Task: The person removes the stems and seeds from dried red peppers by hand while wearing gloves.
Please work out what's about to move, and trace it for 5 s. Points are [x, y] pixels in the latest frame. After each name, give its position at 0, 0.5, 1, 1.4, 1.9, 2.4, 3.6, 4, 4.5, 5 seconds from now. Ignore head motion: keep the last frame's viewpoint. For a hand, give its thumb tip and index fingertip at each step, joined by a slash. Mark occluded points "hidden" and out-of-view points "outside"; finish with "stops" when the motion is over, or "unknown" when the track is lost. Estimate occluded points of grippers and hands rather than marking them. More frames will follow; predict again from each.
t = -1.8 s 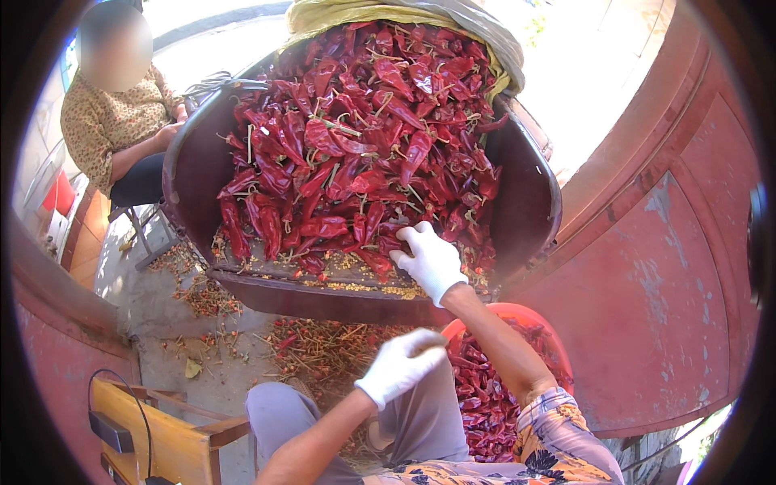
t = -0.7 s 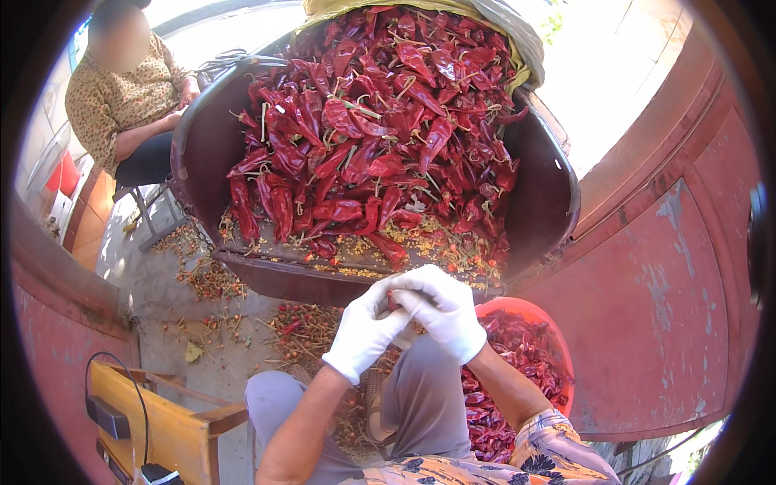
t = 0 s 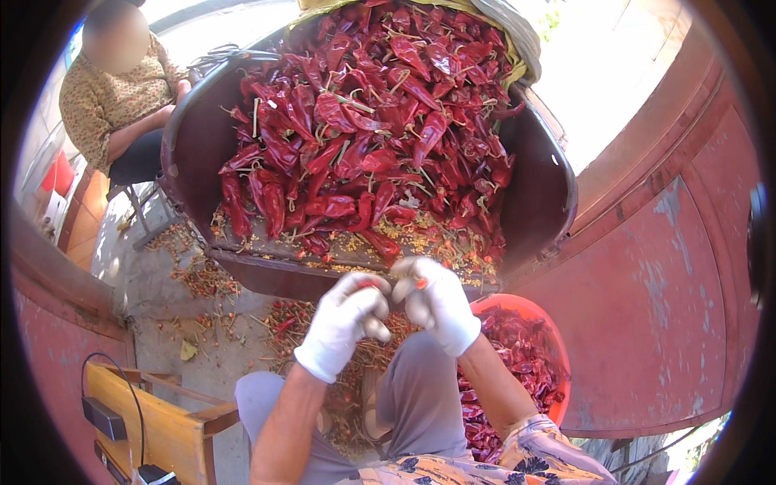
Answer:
bunch of dried red peppers: [367, 286] [346, 284] [361, 290] [373, 298] [356, 291] [348, 289] [369, 300] [327, 283] [332, 282] [355, 285]
dried red pepper: [381, 244] [399, 224] [377, 272] hidden hidden hidden hidden hidden hidden hidden
slim dried red pepper: hidden hidden hidden hidden [387, 200] [387, 200] [387, 200] [387, 200] [394, 237] [369, 274]
left hand: [376, 292]/[383, 286] [362, 271]/[359, 254] [380, 286]/[374, 271] [393, 298]/[394, 298] [374, 291]/[383, 295] [376, 280]/[379, 271] [392, 299]/[393, 304] [359, 276]/[349, 286] [351, 263]/[360, 257] [378, 277]/[379, 272]
right hand: [413, 273]/[397, 281] [407, 251]/[412, 233] [399, 269]/[390, 262] [398, 281]/[393, 278] [408, 271]/[397, 281] [422, 218]/[425, 212] [394, 284]/[393, 278] [396, 259]/[391, 263] [402, 233]/[398, 243] [385, 265]/[379, 259]

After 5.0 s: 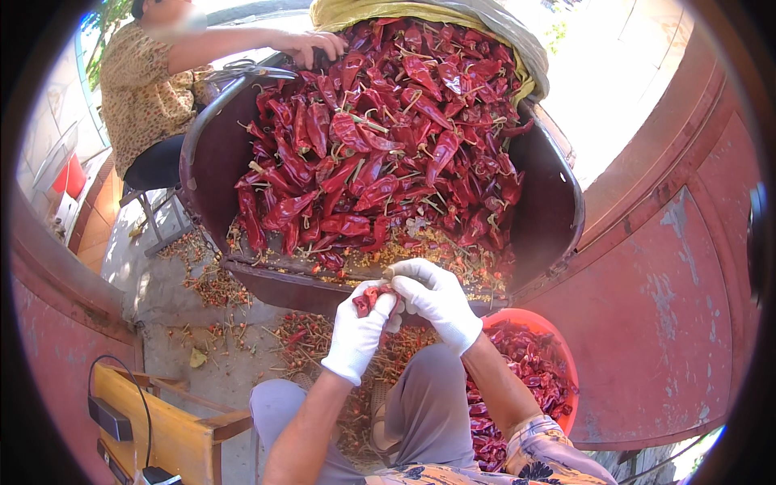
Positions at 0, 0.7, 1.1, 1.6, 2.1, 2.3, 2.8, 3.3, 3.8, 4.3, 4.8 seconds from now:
bunch of dried red peppers: [369, 299] [376, 307] [372, 313] [318, 295] [344, 286] [359, 287] [362, 297] [361, 308] [320, 281] [339, 277] [395, 303]
dried red pepper: [380, 232] [380, 232] [380, 232] [380, 232] [391, 256] [371, 275] hidden hidden hidden hidden hidden
broad dried red pepper: [346, 226] [346, 226] [346, 226] [346, 226] [346, 226] [346, 226] [346, 226] [346, 226] [348, 238] [357, 255] [397, 276]
left hand: [391, 293]/[393, 287] [396, 305]/[399, 309] [390, 311]/[396, 323] [349, 294]/[341, 304] [369, 279]/[362, 264] [380, 281]/[370, 266] [390, 293]/[387, 300] [375, 305]/[376, 311] [343, 278]/[336, 275] [361, 274]/[354, 263] [400, 306]/[398, 279]
right hand: [398, 281]/[392, 275] [411, 286]/[404, 281] [407, 294]/[401, 286] [393, 288]/[386, 279] [401, 262]/[410, 238] [389, 288]/[385, 274] [392, 272]/[388, 271] [399, 261]/[389, 267] [367, 254]/[373, 234] [373, 270]/[380, 248] [421, 288]/[413, 277]

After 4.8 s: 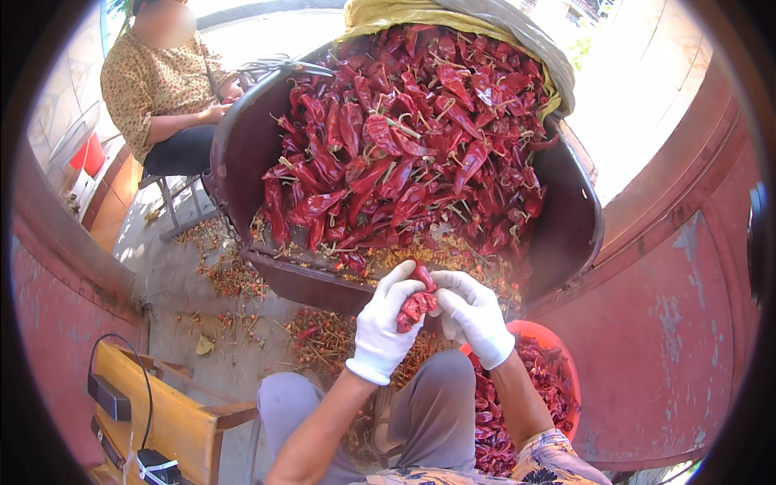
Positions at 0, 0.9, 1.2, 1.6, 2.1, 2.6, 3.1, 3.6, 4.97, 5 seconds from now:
bunch of dried red peppers: [415, 307] [375, 288] [404, 296] [408, 306] [405, 314] [394, 318] [388, 316] [356, 302] [311, 265] [313, 266]
left hand: [419, 310]/[419, 283] [393, 286]/[394, 275] [421, 297]/[411, 267] [432, 309]/[426, 292] [420, 313]/[421, 308] [411, 314]/[412, 315] [403, 312]/[410, 307] [370, 293]/[369, 286] [324, 258]/[326, 259] [326, 258]/[327, 259]
right hand: [441, 293]/[434, 282] [434, 292]/[425, 275] [435, 288]/[431, 275] [439, 298]/[439, 286] [442, 294]/[430, 297] [426, 308]/[427, 304] [432, 297]/[414, 301] [449, 261]/[436, 262] [365, 340]/[367, 338] [361, 341]/[363, 338]

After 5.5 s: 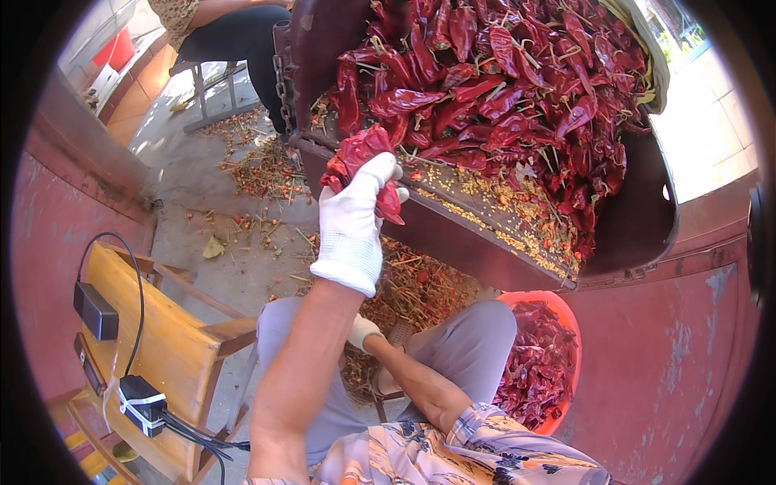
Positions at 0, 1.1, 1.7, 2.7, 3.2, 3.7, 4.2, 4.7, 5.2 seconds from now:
bunch of dried red peppers: [361, 161] [343, 166] [438, 224] [432, 186] [462, 195] [469, 218] [461, 264] [440, 238] [455, 253]
left hand: [380, 159]/[379, 153] [359, 160]/[361, 157] [459, 243]/[468, 223] [454, 186]/[446, 180] [487, 201]/[465, 161] [489, 232]/[483, 213] [482, 289]/[485, 272] [466, 253]/[453, 219] [461, 269]/[472, 236]
right hand: [346, 327]/[337, 318] [358, 281]/[355, 286] [467, 233]/[460, 224] [489, 129]/[483, 152] [485, 196]/[479, 196] [516, 203]/[504, 192] [545, 191]/[528, 188] [503, 243]/[487, 224] [509, 234]/[492, 233]

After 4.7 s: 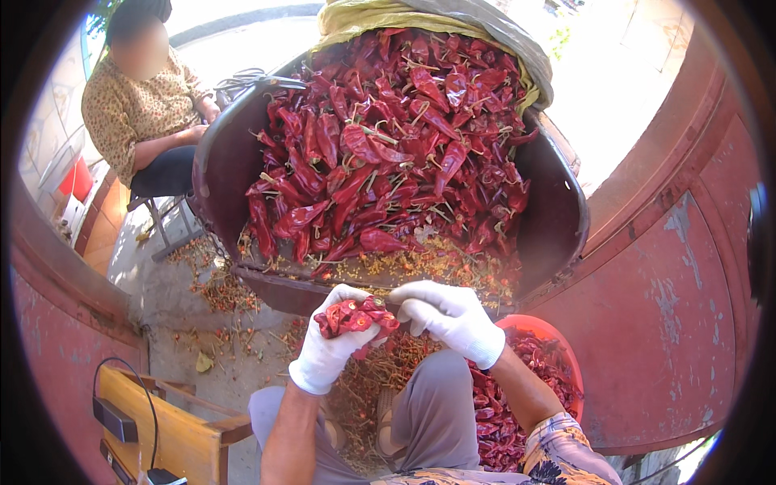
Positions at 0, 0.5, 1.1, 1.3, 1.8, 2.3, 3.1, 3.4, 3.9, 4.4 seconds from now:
bunch of dried red peppers: [355, 319] [366, 328] [370, 330] [369, 330] [363, 329] [274, 284] [314, 285] [335, 282] [337, 280] [341, 279]
dried red pepper: hidden hidden hidden hidden hidden [382, 240] [386, 216] [390, 233] [386, 242] [360, 239]
left hand: [377, 325]/[362, 301] [381, 337]/[382, 309] [382, 339]/[388, 312] [381, 340]/[388, 313] [379, 339]/[384, 312] [284, 273]/[283, 255] [321, 275]/[321, 273] [345, 275]/[348, 267] [341, 268]/[347, 262] [365, 281]/[359, 269]
right hand: [410, 307]/[396, 295] [398, 303]/[390, 305] [396, 312]/[390, 306] [400, 311]/[394, 306] [400, 314]/[390, 309] [392, 300]/[386, 289] [399, 214]/[393, 210] [402, 232]/[395, 229] [403, 244]/[395, 242] [397, 255]/[391, 250]

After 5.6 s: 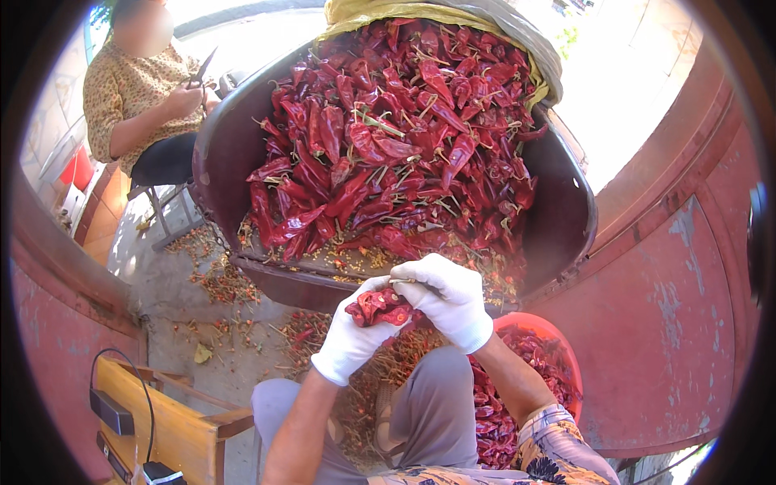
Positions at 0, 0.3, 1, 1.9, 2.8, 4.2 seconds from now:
bunch of dried red peppers: [382, 308] [384, 317] [335, 283] [354, 289] [384, 295] [383, 310]
dark dried red pepper: [394, 240] [394, 240] [396, 238] [376, 266] hidden hidden
left hand: [407, 320]/[398, 283] [403, 329]/[397, 294] [354, 284]/[348, 263] [382, 298]/[364, 276] [411, 306]/[391, 277] [413, 328]/[409, 306]
right hand: [402, 288]/[398, 272] [414, 271]/[401, 271] [413, 256]/[419, 249] [393, 302]/[384, 286] [443, 237]/[443, 223] [421, 299]/[419, 295]

